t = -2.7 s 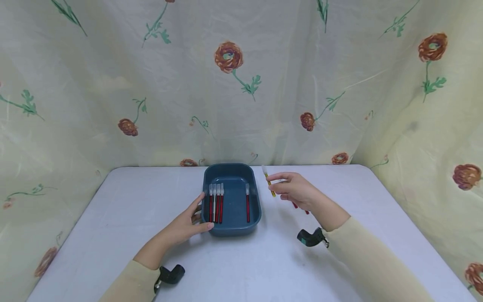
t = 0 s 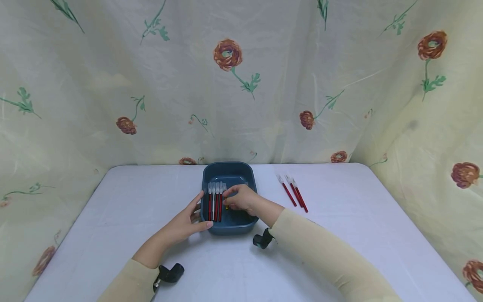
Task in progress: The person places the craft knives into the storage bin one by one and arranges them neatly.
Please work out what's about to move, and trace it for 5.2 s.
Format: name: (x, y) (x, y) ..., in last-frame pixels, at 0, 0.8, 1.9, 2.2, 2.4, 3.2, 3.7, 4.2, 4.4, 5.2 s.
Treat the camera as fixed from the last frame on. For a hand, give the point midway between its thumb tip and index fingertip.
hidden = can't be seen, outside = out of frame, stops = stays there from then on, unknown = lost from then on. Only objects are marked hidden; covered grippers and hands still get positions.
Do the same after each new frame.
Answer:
right hand: (230, 196) (231, 194) (244, 187) (255, 186) (263, 184) (292, 183) (299, 186) (301, 190) (300, 193) (302, 195)

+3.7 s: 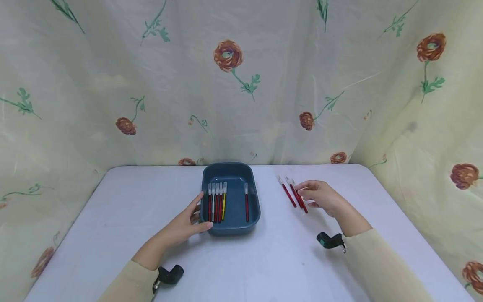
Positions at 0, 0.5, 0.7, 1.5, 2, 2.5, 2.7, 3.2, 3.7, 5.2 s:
red craft knife: (300, 197) (300, 197) (300, 197) (304, 197) (306, 196) (307, 197) (308, 195) (307, 191) (300, 185) (245, 182)
right hand: (298, 187) (300, 191) (300, 193) (302, 196) (306, 198) (305, 196) (307, 195) (305, 190) (299, 184) (248, 183)

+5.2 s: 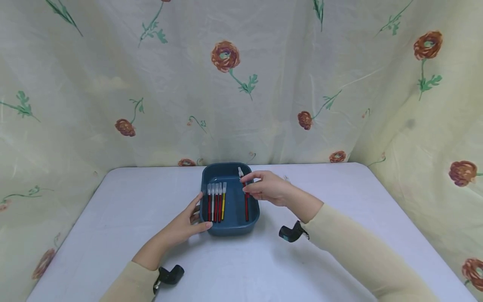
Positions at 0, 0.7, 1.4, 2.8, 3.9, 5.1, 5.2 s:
red craft knife: (244, 182) (231, 194) (228, 198) stops
right hand: (247, 183) (235, 192) (233, 195) (234, 191) (271, 179) (296, 192) (296, 192)

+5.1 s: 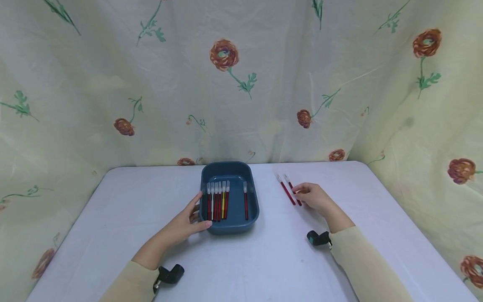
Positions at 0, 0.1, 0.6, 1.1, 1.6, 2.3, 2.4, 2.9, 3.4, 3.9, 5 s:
red craft knife: (293, 190) (293, 190) (295, 190) (297, 189) (297, 189) (287, 181) (283, 180) (264, 180) (245, 185) (235, 192) (230, 197)
right hand: (295, 190) (295, 191) (296, 195) (298, 195) (298, 191) (288, 185) (286, 184) (268, 184) (251, 186) (240, 188) (233, 192)

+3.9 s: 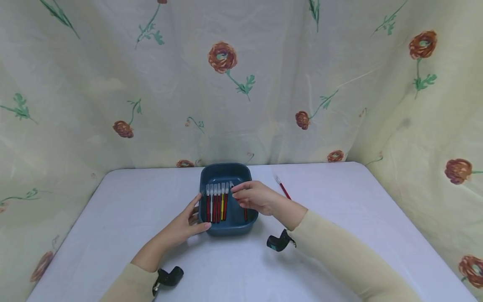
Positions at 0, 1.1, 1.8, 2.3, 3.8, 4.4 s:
red craft knife: (234, 194) (229, 198) (229, 200) (242, 203) stops
right hand: (239, 189) (232, 194) (234, 192) (238, 183) (286, 184) (288, 192)

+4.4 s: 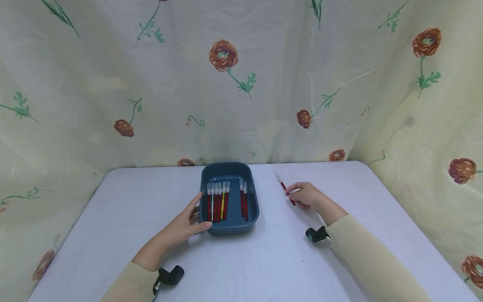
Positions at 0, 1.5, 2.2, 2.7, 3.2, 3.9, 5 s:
red craft knife: (286, 190) (288, 189) (282, 182) (273, 179) (256, 181) (239, 188) (233, 196)
right hand: (289, 192) (291, 196) (285, 184) (277, 182) (262, 184) (243, 186) (236, 190)

